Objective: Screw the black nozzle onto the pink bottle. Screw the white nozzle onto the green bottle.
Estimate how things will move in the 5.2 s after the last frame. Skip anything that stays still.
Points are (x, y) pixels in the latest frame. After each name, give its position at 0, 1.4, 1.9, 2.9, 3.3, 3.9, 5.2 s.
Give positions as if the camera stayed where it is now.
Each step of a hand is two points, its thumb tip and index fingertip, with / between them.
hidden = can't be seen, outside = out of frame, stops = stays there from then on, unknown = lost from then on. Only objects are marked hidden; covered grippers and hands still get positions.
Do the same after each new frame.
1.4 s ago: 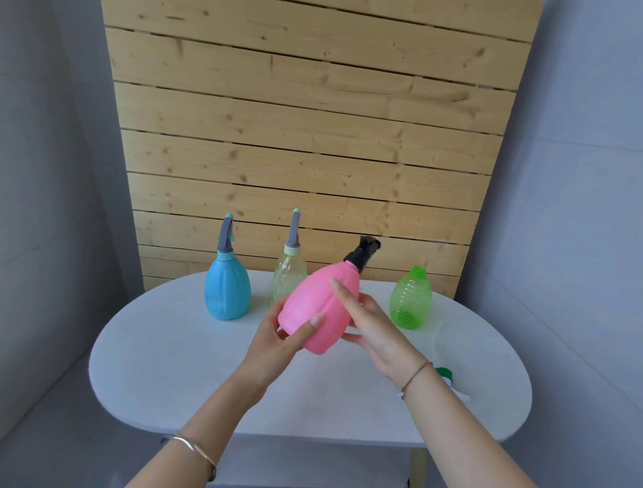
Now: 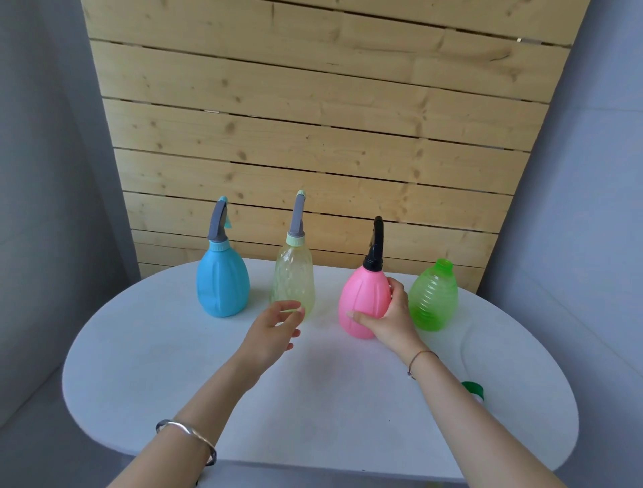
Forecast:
pink spray bottle with black nozzle: (366, 300) (390, 300) stops
green ribbed bottle: (434, 297) (434, 297) (434, 301) (396, 370) (393, 369) (353, 345) (369, 357)
white spray nozzle with green trigger: (476, 396) (476, 396) (476, 396) (476, 396) (467, 418) (565, 254) (445, 288)
left hand: (301, 307)/(302, 303) (324, 314)/(327, 316) (339, 316)/(343, 316) (412, 403)/(382, 337) (409, 398)/(377, 338) (367, 367)/(337, 315) (380, 386)/(359, 322)
right hand: (350, 314)/(381, 278) (401, 287)/(436, 238) (439, 275)/(447, 280) (450, 391)/(444, 354) (454, 431)/(450, 400) (581, 240)/(526, 232) (440, 275)/(408, 292)

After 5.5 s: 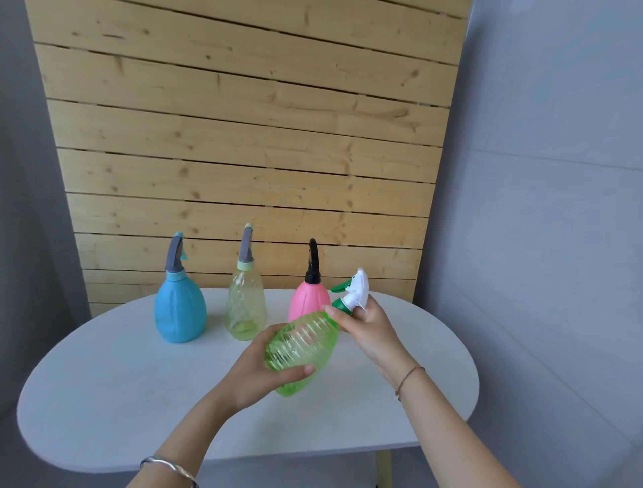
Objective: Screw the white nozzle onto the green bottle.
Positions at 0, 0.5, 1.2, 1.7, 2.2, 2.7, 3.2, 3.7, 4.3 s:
green ribbed bottle: (301, 348) (301, 341) (301, 333) (298, 332) (297, 333) (293, 327) (293, 331) (296, 329) (294, 322)
white spray nozzle with green trigger: (356, 292) (351, 277) (359, 277) (359, 279) (363, 287) (360, 289) (356, 287) (362, 287) (363, 285)
left hand: (314, 366)/(297, 325) (303, 347)/(295, 316) (292, 319)/(299, 312) (270, 311)/(297, 322) (277, 322)/(277, 311) (286, 331)/(286, 319) (267, 311)/(286, 314) (282, 324)/(276, 304) (274, 325)/(280, 308)
right hand: (325, 308)/(332, 300) (333, 301)/(328, 294) (338, 299)/(336, 296) (336, 302)/(333, 298) (338, 305)/(336, 304) (335, 306)/(335, 311) (332, 308)/(331, 305) (338, 305)/(335, 306) (338, 303)/(336, 298)

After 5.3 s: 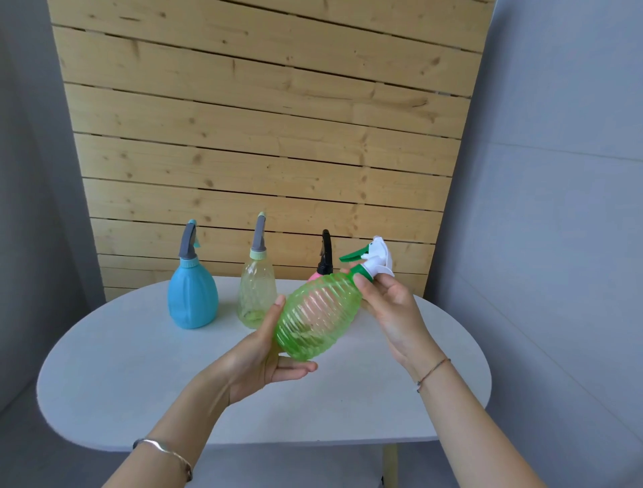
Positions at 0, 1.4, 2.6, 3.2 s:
green ribbed bottle: (318, 316) (337, 309) (378, 304) (379, 305)
white spray nozzle with green trigger: (375, 259) (368, 243) (386, 258) (388, 260)
left hand: (284, 298)/(311, 315) (316, 300)/(346, 317) (319, 300)/(304, 291) (317, 301)/(304, 292)
right hand: (353, 277)/(345, 271) (343, 264)/(340, 268) (369, 302)/(383, 279) (367, 302)/(387, 283)

